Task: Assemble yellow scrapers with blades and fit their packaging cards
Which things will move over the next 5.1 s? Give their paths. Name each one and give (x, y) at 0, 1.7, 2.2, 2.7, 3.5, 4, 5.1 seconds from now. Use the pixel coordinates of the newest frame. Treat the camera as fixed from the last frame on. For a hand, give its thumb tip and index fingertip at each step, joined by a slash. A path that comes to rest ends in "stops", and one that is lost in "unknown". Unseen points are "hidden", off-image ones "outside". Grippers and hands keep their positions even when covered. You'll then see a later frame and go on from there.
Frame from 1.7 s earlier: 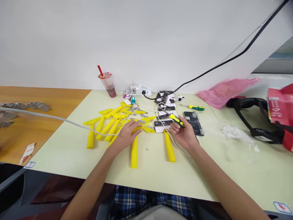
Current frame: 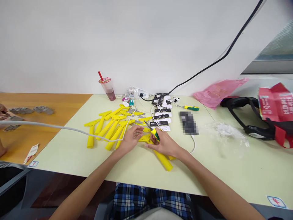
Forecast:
green and yellow screwdriver: (154, 133) (205, 111) (206, 111) (204, 113) (206, 112) hidden (168, 127)
yellow scraper: (159, 153) (210, 131) (211, 133) (211, 136) (210, 134) hidden (153, 140)
left hand: (145, 134)/(143, 130) (143, 138)/(143, 139) (142, 136)/(139, 137) (143, 136)/(140, 137) (146, 129)/(146, 129) (147, 123)/(148, 121) (153, 128)/(152, 127)
right hand: (145, 144)/(155, 138) (192, 117)/(204, 118) (194, 116)/(203, 117) (190, 120)/(202, 117) (192, 119)/(205, 115) unknown

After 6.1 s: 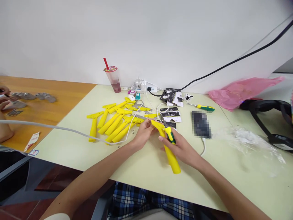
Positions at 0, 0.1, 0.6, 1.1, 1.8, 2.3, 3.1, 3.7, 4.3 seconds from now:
green and yellow screwdriver: (169, 134) (173, 132) (167, 138) (173, 132) (176, 131) (181, 131) (179, 131) (179, 132) (175, 134)
yellow scraper: (168, 149) (173, 146) (163, 152) (167, 141) (169, 139) (171, 138) (171, 139) (170, 141) (171, 152)
yellow blade cover strip: (154, 129) (154, 129) (154, 129) (154, 129) (154, 129) (154, 129) (155, 128) (147, 128) (147, 128)
left hand: (160, 122)/(156, 123) (158, 120)/(156, 121) (154, 118)/(152, 118) (152, 125)/(151, 126) (157, 127)/(157, 128) (152, 119)/(152, 121) (156, 131)/(151, 129) (153, 115)/(148, 119) (161, 133)/(153, 132)
right hand: (158, 139)/(164, 138) (162, 137)/(168, 136) (158, 141)/(162, 144) (164, 132)/(170, 136) (166, 130)/(172, 136) (166, 132)/(173, 132) (169, 130)/(173, 134) (167, 130)/(169, 131) (160, 139)/(167, 140)

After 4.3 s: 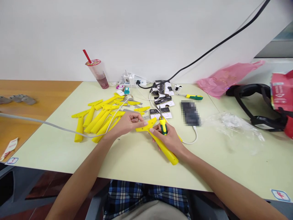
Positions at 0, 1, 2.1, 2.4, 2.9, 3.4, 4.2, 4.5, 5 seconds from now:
green and yellow screwdriver: (163, 125) (163, 126) (171, 123) (172, 123) (172, 123) (173, 123) (175, 122) stops
yellow scraper: (160, 143) (162, 145) (164, 141) (165, 140) stops
metal scraper blade: hidden hidden (145, 110) (146, 119) (152, 114) stops
left hand: (149, 125)/(142, 125) (151, 127)/(146, 124) (141, 111)/(137, 116) (149, 118)/(144, 123) (147, 114)/(142, 120) (147, 114)/(143, 120) (147, 114)/(143, 119) (146, 114)/(144, 119) (145, 113)/(141, 120)
right hand: (148, 131)/(156, 132) (148, 132)/(159, 130) (155, 126)/(166, 127) (156, 125)/(167, 127) (158, 123)/(167, 126) (157, 125)/(168, 127) (159, 123)/(168, 125) (160, 121)/(169, 126) (161, 120)/(171, 127)

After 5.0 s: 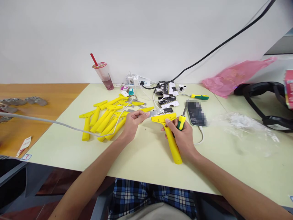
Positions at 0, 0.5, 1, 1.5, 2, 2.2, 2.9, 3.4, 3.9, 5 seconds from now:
green and yellow screwdriver: (181, 122) (180, 122) (180, 122) (181, 121) (182, 121) (182, 121) (173, 124) (176, 123) (176, 123) (172, 125)
yellow scraper: (171, 139) (170, 139) (170, 141) (171, 140) (171, 139) (171, 139) (168, 143) (169, 142) (169, 143) (168, 145)
metal scraper blade: (156, 112) (155, 112) (157, 115) (155, 114) (158, 116) (158, 115) (156, 118) (150, 121) (148, 120) (154, 123)
left hand: (150, 113)/(146, 120) (149, 113)/(145, 120) (154, 115)/(148, 122) (150, 113)/(141, 122) (158, 118)/(152, 125) (156, 117)/(151, 124) (155, 116)/(152, 123) (153, 115)/(149, 121) (153, 114)/(148, 119) (158, 121)/(152, 125)
right hand: (166, 119)/(176, 126) (163, 122)/(175, 127) (163, 124)/(174, 126) (164, 121)/(176, 126) (165, 121)/(176, 125) (164, 121)/(176, 126) (158, 127)/(168, 129) (160, 125)/(170, 128) (159, 126)/(171, 128) (157, 129)/(168, 130)

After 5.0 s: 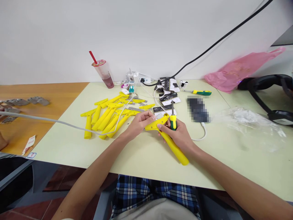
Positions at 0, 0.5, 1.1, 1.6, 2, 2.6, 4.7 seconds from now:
green and yellow screwdriver: (173, 122) (172, 123) (171, 124) (171, 124) (173, 123) (175, 122) (186, 118)
yellow scraper: (169, 141) (169, 143) (168, 143) (169, 143) (169, 143) (169, 142) (176, 134)
metal scraper blade: (155, 120) (154, 121) (153, 122) hidden hidden hidden (166, 111)
left hand: (159, 117)/(153, 122) (159, 117)/(152, 122) (159, 119)/(152, 123) (160, 121)/(157, 123) (161, 122)/(160, 123) (158, 123)/(158, 120) unknown
right hand: (158, 126)/(169, 127) (155, 128)/(168, 128) (154, 129)/(168, 130) (155, 128)/(167, 130) (156, 128)/(169, 129) (158, 126)/(169, 125) (168, 117)/(180, 122)

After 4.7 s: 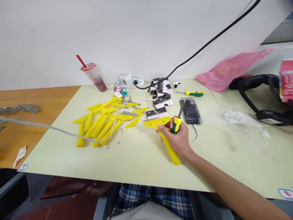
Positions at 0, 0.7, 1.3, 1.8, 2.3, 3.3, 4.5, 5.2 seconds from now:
green and yellow screwdriver: (176, 124) (177, 126) (173, 125) (170, 124) (167, 125) (164, 128) stops
yellow scraper: (167, 141) (170, 142) (168, 143) (165, 144) (162, 145) (162, 148) stops
metal scraper blade: (157, 118) (159, 118) (154, 120) (151, 121) (148, 124) hidden (148, 125) (146, 126)
right hand: (158, 125)/(171, 127) (163, 126)/(171, 126) (158, 129)/(168, 127) (154, 127)/(165, 127) (150, 130)/(163, 129) (148, 133)/(161, 132) stops

